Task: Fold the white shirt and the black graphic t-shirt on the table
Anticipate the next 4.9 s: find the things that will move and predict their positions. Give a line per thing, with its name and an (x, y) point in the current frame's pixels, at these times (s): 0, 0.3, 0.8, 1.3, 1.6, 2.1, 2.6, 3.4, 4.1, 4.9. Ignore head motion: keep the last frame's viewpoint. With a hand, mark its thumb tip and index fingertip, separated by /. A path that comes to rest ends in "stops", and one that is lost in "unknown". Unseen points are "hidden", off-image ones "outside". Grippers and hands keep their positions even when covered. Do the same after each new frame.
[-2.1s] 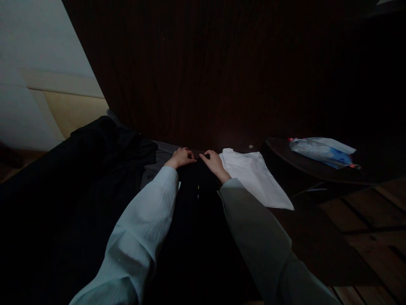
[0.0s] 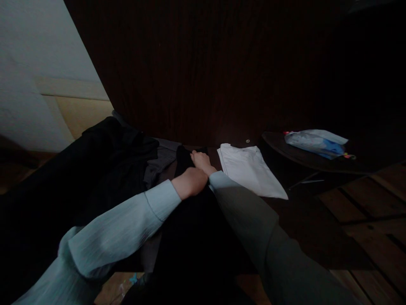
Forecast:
black graphic t-shirt: (197, 222) (194, 223) (197, 221) (196, 219) (197, 218) (195, 218) (196, 216) (197, 209) (197, 209) (200, 203)
left hand: (201, 181)/(202, 183) (206, 195)/(204, 180) (207, 193)/(203, 178) (207, 194)/(203, 178) (207, 195)/(204, 178) (206, 193)/(203, 177) (207, 176)/(205, 164) (204, 160)/(204, 152) (184, 184)/(186, 173) (181, 184)/(185, 172)
right hand: (192, 155)/(192, 156) (192, 154)/(193, 156) (183, 158)/(183, 158) (178, 156)/(177, 149) (200, 153)/(200, 153) (197, 168)/(196, 161) (196, 219)/(190, 201) (197, 194)/(191, 180) (202, 195)/(197, 189) (225, 196)/(228, 197)

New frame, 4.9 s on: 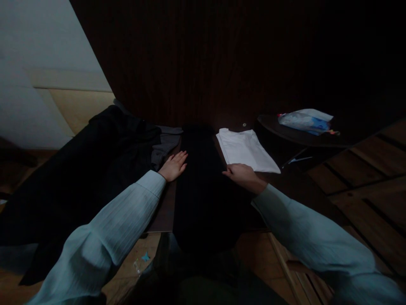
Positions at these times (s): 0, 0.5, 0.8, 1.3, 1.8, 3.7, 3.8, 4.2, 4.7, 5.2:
black graphic t-shirt: (203, 182) (204, 185) (204, 185) (205, 185) (204, 185) (205, 187) (205, 188) (206, 191) (206, 193) (208, 207)
left hand: (185, 165)/(188, 156) (210, 200)/(195, 205) (205, 205)/(203, 212) (235, 226)/(235, 224) (224, 239)/(225, 238) (184, 252)/(183, 236) (182, 250)/(180, 234) (181, 251)/(178, 255) (187, 256)/(186, 247) (184, 281)/(176, 252)
right hand: (225, 172)/(228, 174) (202, 168)/(199, 169) (204, 163)/(200, 165) (206, 158)/(207, 159) (205, 156)/(205, 159) (250, 237)/(245, 232) (250, 233)/(245, 229) (254, 238)/(250, 234) (247, 242)/(242, 231) (251, 272)/(249, 258)

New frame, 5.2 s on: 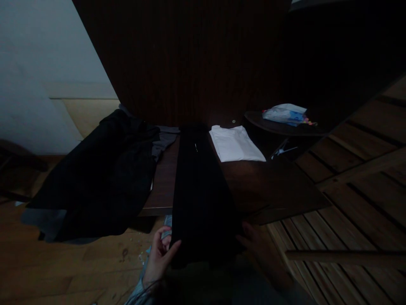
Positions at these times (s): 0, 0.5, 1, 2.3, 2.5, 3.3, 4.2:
black graphic t-shirt: (202, 191) (203, 207) (199, 175) (197, 168) (197, 167) (197, 170) (197, 171)
left hand: (179, 239)/(174, 223) (169, 256)/(174, 251) (181, 182)/(177, 183) (173, 167)/(173, 163) (173, 166)/(172, 164) (177, 167)/(177, 167) (170, 203)/(183, 190)
right hand: (234, 233)/(235, 227) (249, 244)/(241, 245) (221, 178)/(225, 181) (217, 160)/(215, 161) (219, 156)/(219, 157) (217, 165)/(220, 166) (226, 204)/(214, 194)

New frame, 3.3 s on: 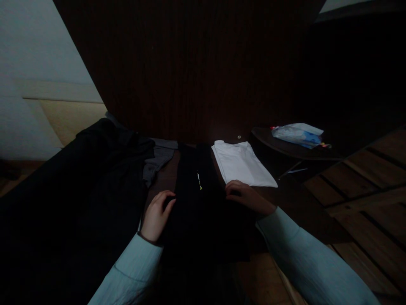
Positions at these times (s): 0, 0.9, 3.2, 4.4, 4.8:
black graphic t-shirt: (200, 203) (199, 203) (200, 187) (200, 190) (201, 192)
left hand: (174, 200)/(175, 198) (164, 253)/(182, 233) (179, 169)/(174, 161) (186, 210)/(183, 209) (179, 211)/(170, 215)
right hand: (225, 197)/(228, 198) (238, 253)/(222, 238) (217, 168)/(218, 169) (226, 204)/(232, 207) (229, 203)/(237, 204)

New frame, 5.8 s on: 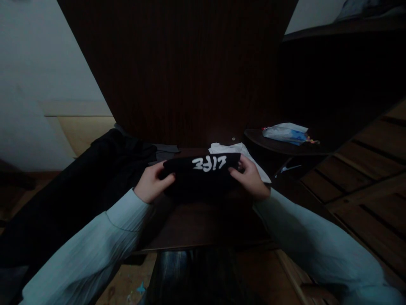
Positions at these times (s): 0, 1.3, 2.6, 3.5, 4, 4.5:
black graphic t-shirt: (202, 175) (203, 202) (205, 209) (204, 213) (206, 214) (209, 226)
left hand: (176, 177)/(177, 170) (216, 273)/(220, 273) (172, 214)/(181, 211) (196, 185)/(193, 193) (185, 190)/(177, 185) (202, 206)/(197, 202)
right hand: (228, 171)/(225, 164) (198, 170)/(189, 161) (237, 227)/(228, 224) (224, 194)/(221, 194) (237, 200)/(241, 194) (223, 211)/(222, 203)

